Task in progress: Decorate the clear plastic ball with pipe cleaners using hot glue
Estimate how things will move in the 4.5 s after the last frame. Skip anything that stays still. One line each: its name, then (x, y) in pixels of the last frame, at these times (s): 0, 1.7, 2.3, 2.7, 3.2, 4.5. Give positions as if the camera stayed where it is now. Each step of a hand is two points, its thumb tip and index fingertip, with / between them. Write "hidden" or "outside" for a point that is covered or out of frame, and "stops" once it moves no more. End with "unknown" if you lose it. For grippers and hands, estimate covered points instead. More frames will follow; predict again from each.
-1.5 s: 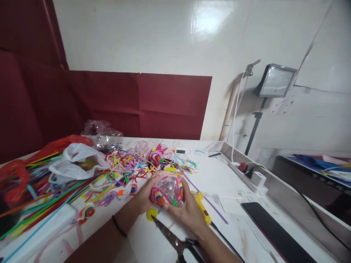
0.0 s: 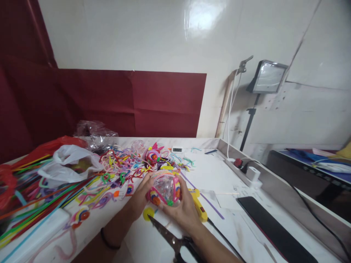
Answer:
clear plastic ball decorated with pipe cleaners: (164, 189) (135, 165) (150, 175) (155, 179) (156, 181) (159, 184)
long purple pipe cleaner: (202, 194) (202, 194) (203, 194) (207, 178) (200, 148) (194, 168)
right hand: (160, 202)/(175, 172) (202, 166)/(199, 166) (186, 181)/(187, 178) (203, 171)/(205, 173) (201, 151)/(198, 150) (182, 170)/(178, 172)

